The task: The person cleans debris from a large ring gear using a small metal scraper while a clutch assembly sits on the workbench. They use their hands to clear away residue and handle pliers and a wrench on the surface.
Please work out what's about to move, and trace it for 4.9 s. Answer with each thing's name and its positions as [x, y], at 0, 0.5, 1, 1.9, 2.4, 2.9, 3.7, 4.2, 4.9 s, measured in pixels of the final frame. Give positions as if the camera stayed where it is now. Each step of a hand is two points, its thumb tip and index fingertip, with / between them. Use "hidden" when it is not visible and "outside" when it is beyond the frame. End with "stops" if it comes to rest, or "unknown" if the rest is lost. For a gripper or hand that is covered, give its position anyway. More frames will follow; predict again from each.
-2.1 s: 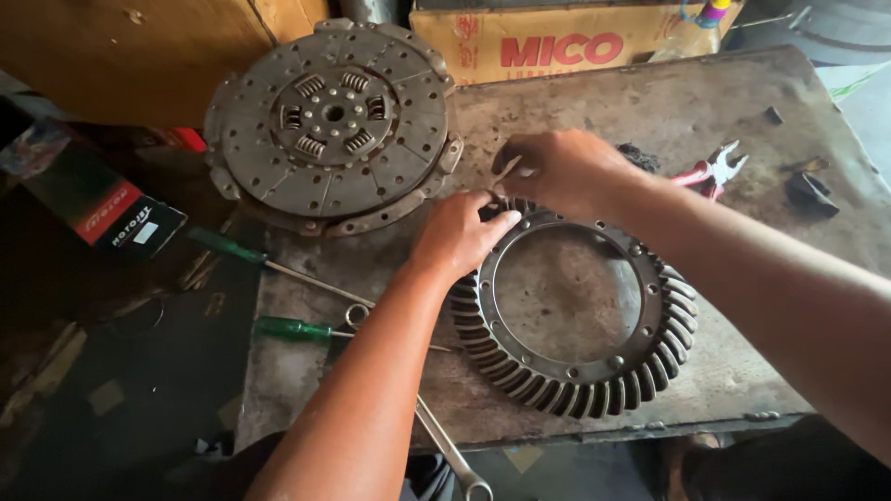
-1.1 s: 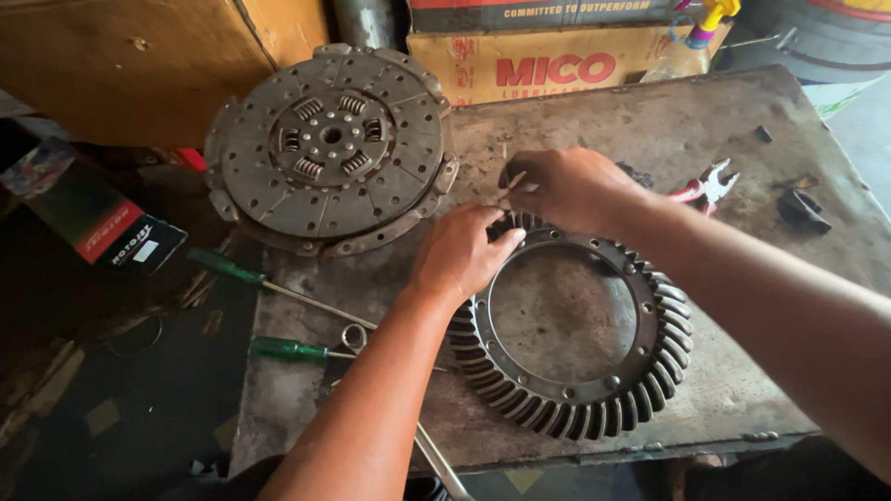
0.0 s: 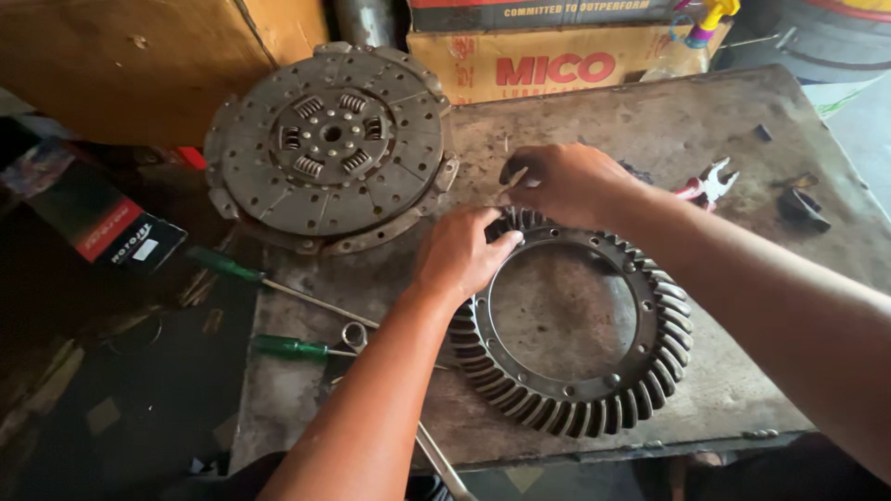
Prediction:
small thin-bladed metal scraper: [512, 181] [509, 178] [515, 174] [521, 171] [527, 173] [525, 170] [519, 164] [525, 166] [536, 161]
left hand: [516, 236]/[493, 216] [519, 233]/[497, 213] [519, 236]/[497, 218] [532, 244]/[515, 211] [533, 247]/[519, 207] [531, 242]/[510, 206] [532, 239]/[509, 211] [535, 238]/[514, 207] [538, 246]/[523, 208]
right hand: [505, 200]/[507, 181] [506, 198]/[504, 180] [515, 194]/[512, 176] [523, 193]/[519, 174] [527, 189]/[521, 173] [523, 187]/[521, 169] [521, 185]/[521, 161] [521, 185]/[518, 165] [531, 182]/[530, 163]

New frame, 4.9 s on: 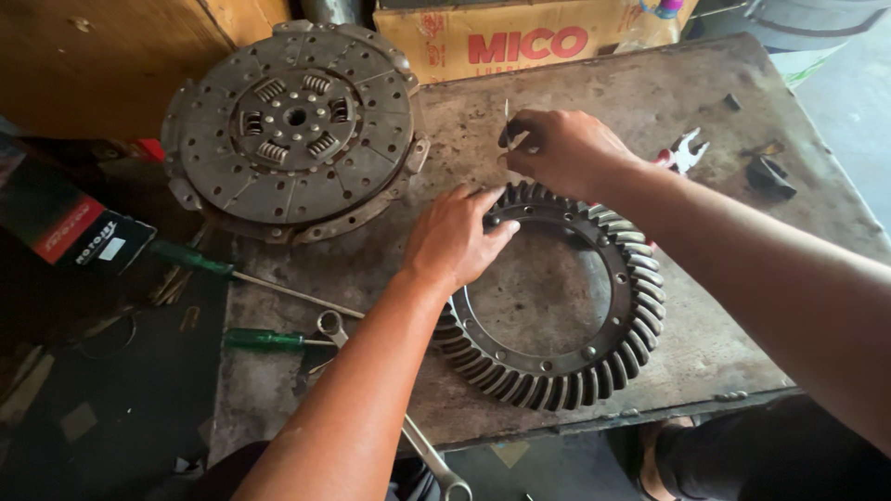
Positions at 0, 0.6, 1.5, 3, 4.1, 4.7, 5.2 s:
small thin-bladed metal scraper: [511, 141] [513, 142] [526, 147] [589, 78] [487, 175] [480, 159] [468, 146]
dark crumpled rag: hidden hidden hidden [534, 133] [482, 199] [469, 202] [474, 202]
left hand: [516, 227]/[500, 190] [516, 226]/[499, 189] [523, 234]/[503, 181] [511, 135]/[496, 122] [482, 206]/[478, 200] [487, 214]/[479, 196] [481, 201]/[473, 207]
right hand: [506, 161]/[505, 143] [510, 162]/[511, 141] [516, 166]/[518, 151] [566, 106]/[575, 88] [490, 186]/[484, 169] [477, 157]/[488, 161] [470, 154]/[483, 166]

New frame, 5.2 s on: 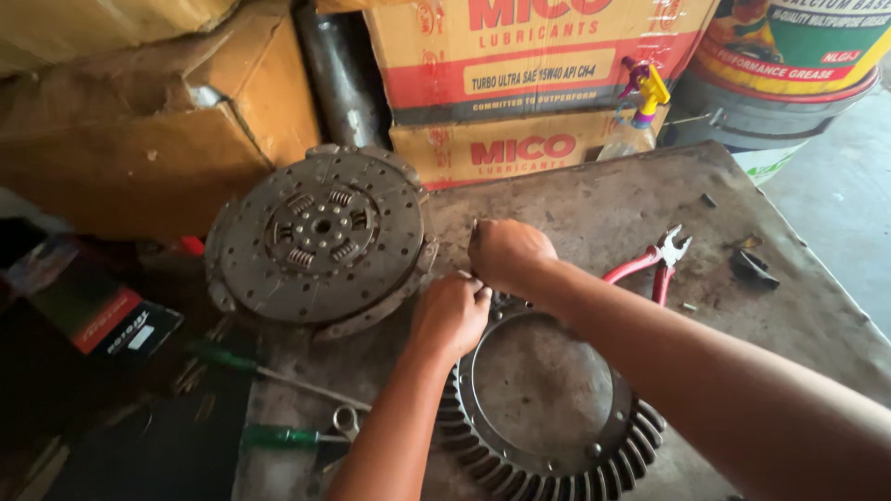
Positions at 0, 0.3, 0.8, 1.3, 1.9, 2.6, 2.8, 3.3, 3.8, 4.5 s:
large steel ring gear: [547, 398] [547, 398] [547, 398] [550, 402] [526, 385] [533, 385] stops
small thin-bladed metal scraper: [475, 237] [469, 254] [545, 237] [560, 231] [555, 238] [559, 238] [557, 242] [556, 241] [549, 241] [547, 233]
dark crumpled rag: [480, 292] [482, 291] [486, 290] [490, 276] [487, 262] [475, 268] [452, 267] [461, 272] [455, 259] [462, 257]
left hand: [488, 287]/[481, 291] [487, 307]/[474, 310] [500, 329]/[484, 315] [494, 306]/[484, 302] [490, 285]/[478, 275] [457, 283]/[457, 281] [435, 260]/[432, 261] [464, 302]/[463, 299] [446, 277]/[450, 276] [493, 321]/[451, 288]
right hand: [476, 244]/[488, 253] [473, 266]/[485, 275] [530, 238]/[519, 239] [546, 236]/[533, 231] [540, 239]/[534, 230] [546, 241]/[536, 234] [543, 243]/[536, 237] [540, 242]/[535, 238] [538, 247]/[531, 238] [536, 242]/[529, 234]

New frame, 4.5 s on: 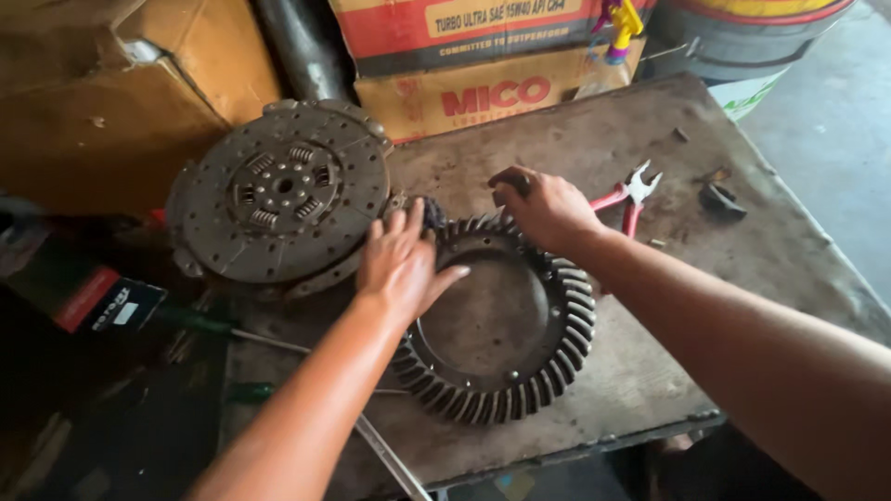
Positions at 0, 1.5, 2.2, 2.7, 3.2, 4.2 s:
small thin-bladed metal scraper: [511, 185] [516, 193] [518, 185] [515, 181] [505, 184] [466, 215]
dark crumpled rag: [429, 214] [428, 229] [418, 219] [425, 226] [425, 222] [416, 261]
left hand: [462, 276]/[420, 247] [444, 313]/[407, 264] [446, 323]/[408, 269] [442, 279]/[418, 252] [405, 244]/[411, 239] [412, 256]/[402, 255]
right hand: [499, 194]/[494, 187] [508, 197]/[502, 193] [508, 195]/[501, 190] [506, 184]/[499, 174] [491, 186]/[485, 175] [459, 214]/[461, 206]

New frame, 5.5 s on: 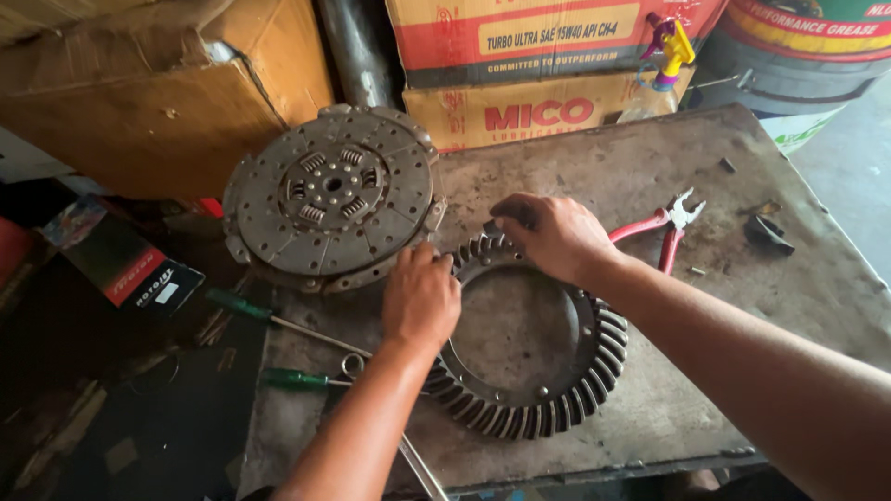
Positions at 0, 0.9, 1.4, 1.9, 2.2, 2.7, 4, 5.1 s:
dark crumpled rag: [445, 260] hidden hidden hidden hidden hidden hidden [470, 262]
left hand: [451, 274]/[446, 263] [451, 270]/[443, 261] [475, 301]/[447, 255] [461, 284]/[444, 252] [465, 286]/[444, 264] [464, 278]/[446, 245] [480, 264]/[467, 259] [467, 269]/[459, 262]

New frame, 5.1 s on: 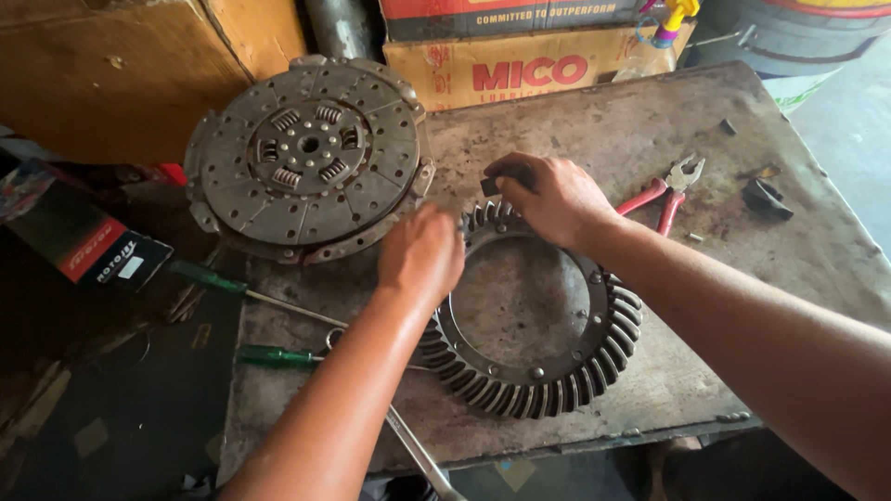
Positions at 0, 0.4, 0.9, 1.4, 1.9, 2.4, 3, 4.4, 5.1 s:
left hand: [458, 233]/[449, 226] [449, 215]/[451, 213] [475, 250]/[451, 229] [488, 246]/[449, 222] [455, 241]/[452, 240] [462, 252]/[451, 244] [463, 238]/[450, 229] [478, 240]/[451, 222] [462, 221]/[455, 204]

